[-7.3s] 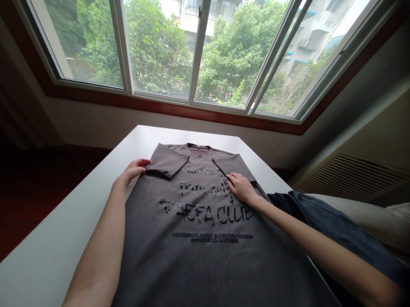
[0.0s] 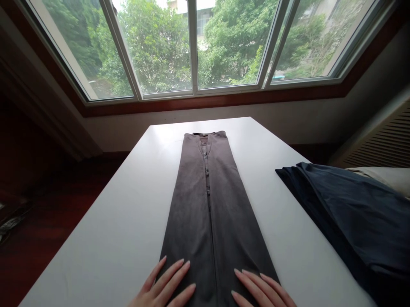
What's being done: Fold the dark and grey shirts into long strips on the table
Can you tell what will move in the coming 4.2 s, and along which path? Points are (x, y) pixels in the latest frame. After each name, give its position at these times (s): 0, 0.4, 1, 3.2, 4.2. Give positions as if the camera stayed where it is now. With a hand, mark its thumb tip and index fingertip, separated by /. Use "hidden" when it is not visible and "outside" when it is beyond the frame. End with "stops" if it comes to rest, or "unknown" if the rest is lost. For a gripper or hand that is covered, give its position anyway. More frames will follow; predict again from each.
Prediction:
grey printed T-shirt: (210, 213) (212, 225) (213, 223) (209, 246) (209, 183)
left hand: outside/(196, 282) outside outside outside (195, 144)/(192, 141)

